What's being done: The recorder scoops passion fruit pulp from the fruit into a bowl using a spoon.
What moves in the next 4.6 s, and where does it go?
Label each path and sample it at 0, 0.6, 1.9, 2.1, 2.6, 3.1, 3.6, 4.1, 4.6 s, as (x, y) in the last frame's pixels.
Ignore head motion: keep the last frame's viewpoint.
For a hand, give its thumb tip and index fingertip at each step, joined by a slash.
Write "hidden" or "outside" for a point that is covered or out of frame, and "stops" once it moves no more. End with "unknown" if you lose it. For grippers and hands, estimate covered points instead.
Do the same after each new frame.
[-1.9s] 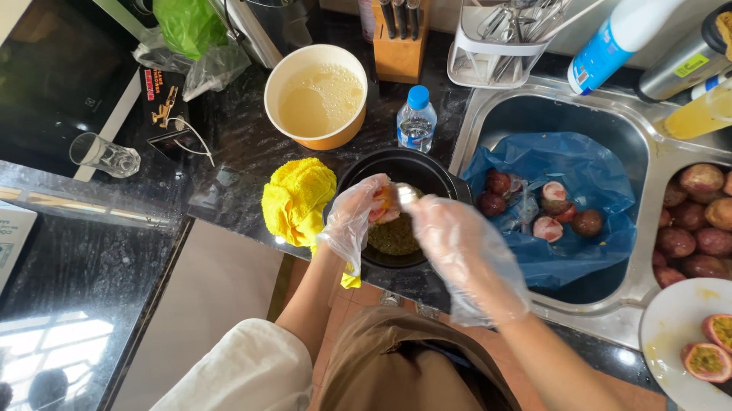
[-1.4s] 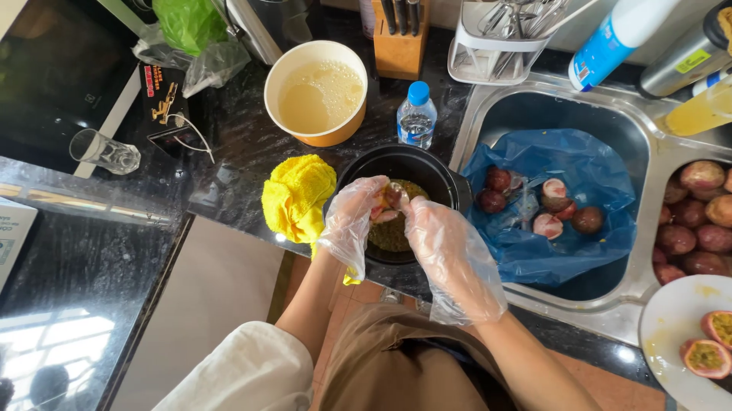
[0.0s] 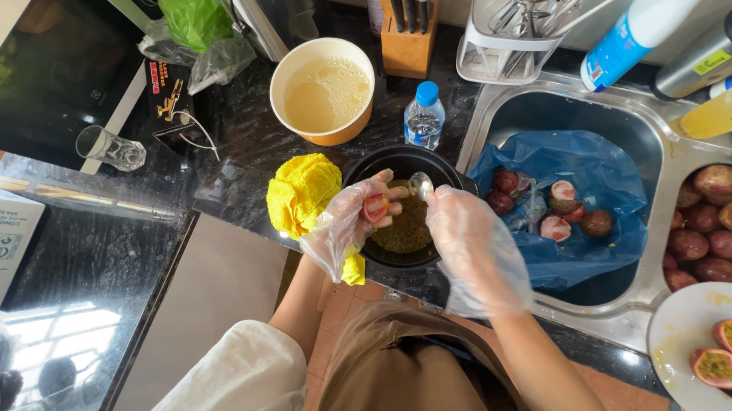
metal spoon: (421, 186) (410, 199) (406, 206) (413, 200) (418, 197) (605, 287) outside outside (590, 214)
passion fruit half: (376, 207) (382, 204) (391, 208) (394, 205) (388, 203) (526, 163) hidden hidden hidden
passion fruit half: (724, 335) (724, 335) (724, 335) (724, 335) (724, 335) (724, 335) (724, 335) outside (582, 257)
left hand: (375, 185)/(389, 174) (380, 183)/(403, 180) (399, 182)/(408, 191) (392, 182)/(412, 183) (398, 180)/(405, 183) (551, 178)/(532, 134) (700, 299)/outside (722, 312)/outside (583, 293)/(588, 217)
right hand: (427, 198)/(430, 201) (416, 216)/(420, 221) (411, 222)/(418, 231) (417, 214)/(420, 223) (428, 205)/(435, 230) (606, 315)/(589, 321) outside outside (610, 242)/(582, 240)

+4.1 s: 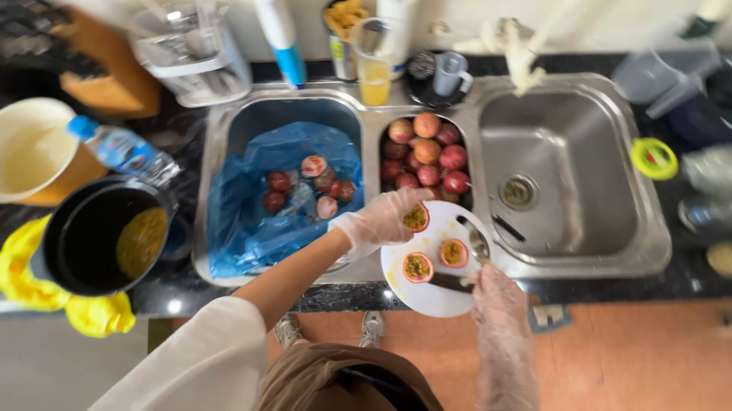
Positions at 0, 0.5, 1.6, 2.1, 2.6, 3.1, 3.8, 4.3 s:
metal spoon: (479, 248) (196, 199) (80, 259) (88, 247) (86, 251) (70, 256) (62, 251) (74, 242)
passion fruit half: (415, 216) (166, 237) (62, 257) (97, 247) (118, 253) (110, 257) (80, 265) (67, 271)
left hand: (407, 236)/(431, 199) (197, 265)/(184, 202) (46, 240)/(77, 229) (91, 230)/(114, 222) (108, 229)/(130, 226) (99, 235)/(117, 237) (60, 245)/(106, 238) (49, 253)/(98, 226)
right hand: (474, 251)/(467, 254) (215, 216)/(211, 221) (88, 270)/(100, 288) (78, 250)/(111, 272) (97, 262)/(111, 267) (58, 262)/(91, 287) (53, 261)/(85, 292) (72, 263)/(99, 264)

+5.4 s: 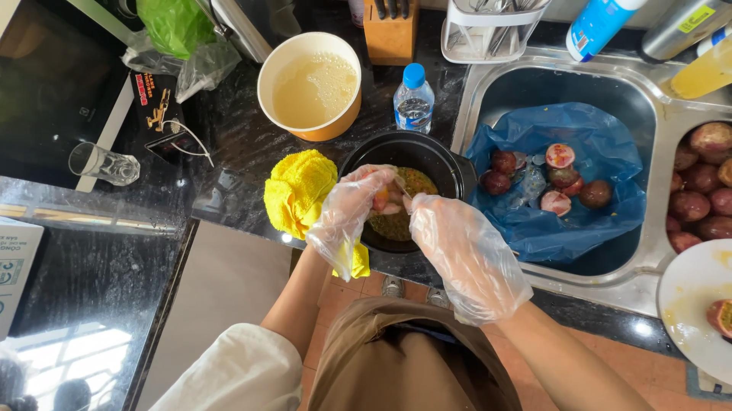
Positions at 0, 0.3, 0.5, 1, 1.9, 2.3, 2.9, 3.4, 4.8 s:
metal spoon: (404, 194) (395, 196) (407, 192) (490, 198) outside outside (467, 163) (393, 185) (402, 184)
passion fruit half: (384, 198) (382, 190) (371, 184) (388, 167) (531, 145) stops
passion fruit half: hidden hidden hidden outside outside outside (446, 177) (387, 178) (391, 190)
left hand: (389, 172)/(395, 172) (381, 167)/(390, 169) (389, 177)/(392, 175) (402, 172)/(408, 162) outside outside (425, 172)/(443, 133) (388, 158)/(408, 161) (388, 162)/(403, 166)
right hand: (413, 215)/(423, 221) (396, 215)/(404, 209) (408, 220)/(415, 223) (495, 213)/(479, 244) outside outside (483, 177)/(467, 201) (399, 184)/(412, 216) (407, 200)/(414, 208)

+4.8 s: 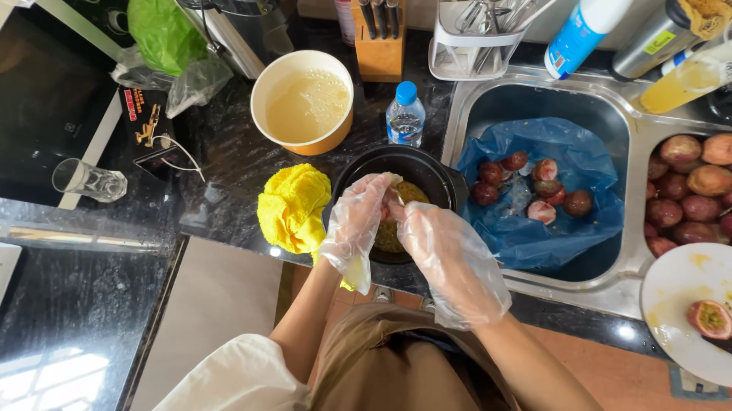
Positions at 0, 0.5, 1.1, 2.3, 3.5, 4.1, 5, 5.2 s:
metal spoon: (398, 200) (415, 201) (420, 205) outside (394, 180) (398, 206) (412, 191) (407, 191)
passion fruit half: (387, 205) (376, 205) (372, 201) (537, 161) stops
passion fruit half: (709, 319) (709, 319) (709, 319) (710, 308) (381, 184) (392, 192) (393, 189) (395, 197)
left hand: (384, 178)/(398, 183) (367, 178)/(383, 180) (370, 177)/(387, 176) (693, 321)/(724, 295) (374, 154)/(392, 153) (399, 185)/(405, 174) (395, 160)/(407, 161) (394, 169)/(411, 173)
right hand: (404, 216)/(411, 224) (416, 223)/(426, 224) (414, 203)/(426, 224) outside (402, 184)/(414, 199) (393, 223)/(394, 218) (418, 190)/(429, 216) (417, 198)/(424, 207)

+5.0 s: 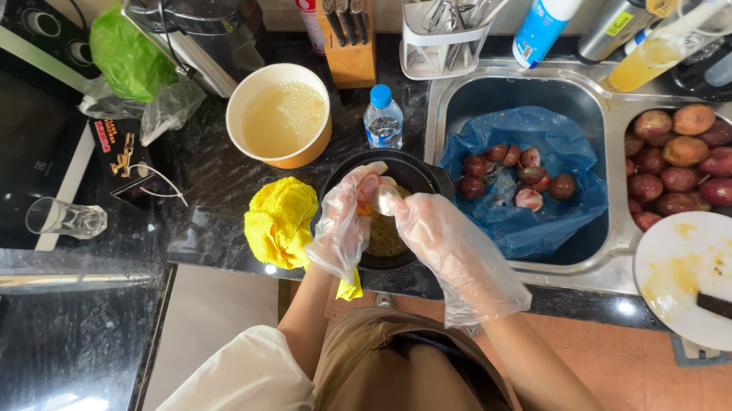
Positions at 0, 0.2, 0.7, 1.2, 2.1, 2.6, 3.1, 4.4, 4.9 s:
metal spoon: (385, 199) (380, 200) (379, 204) (373, 216) (389, 188) (379, 191) (372, 202) (384, 192) (364, 216)
passion fruit half: (367, 199) (370, 205) (367, 199) (364, 198) (364, 206) (359, 216) (355, 212) (344, 203) (345, 183)
left hand: (365, 169)/(378, 169) (365, 178)/(383, 180) (379, 174)/(392, 173) (369, 175)/(382, 170) (355, 187)/(367, 183) (354, 199)/(367, 191) (364, 202)/(373, 190) (348, 184)/(363, 180) (329, 152)/(362, 165)
right hand: (391, 197)/(406, 222) (391, 206)/(399, 214) (397, 204)/(401, 232) (375, 210)/(390, 237) (396, 198)/(408, 224) (387, 206)/(401, 216) (378, 215)/(396, 225) (384, 211)/(395, 210) (377, 219)/(391, 217)

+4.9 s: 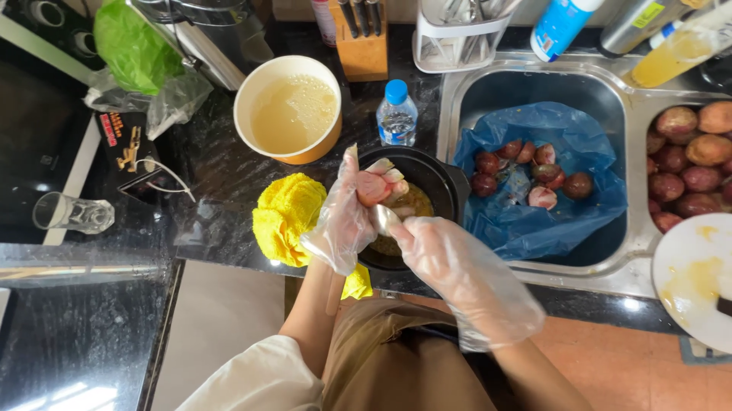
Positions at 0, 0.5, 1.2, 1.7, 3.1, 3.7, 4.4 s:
metal spoon: (385, 220) (399, 207) (430, 197) (412, 196) (416, 189) (416, 193) (567, 210)
passion fruit half: (369, 187) (365, 193) (370, 208) (381, 209) (379, 219) (367, 187) (524, 143)
left hand: (346, 151)/(381, 165) (348, 162)/(378, 174) (360, 186)/(379, 186) (389, 212)/(417, 181) (378, 212)/(400, 219) (365, 173)/(382, 175) (547, 128)/(541, 132)
right hand: (399, 223)/(413, 222) (409, 219)/(426, 236) (434, 199)/(442, 230) (424, 201)/(427, 232) (408, 201)/(398, 206) (407, 207)/(399, 225) (547, 234)/(541, 231)

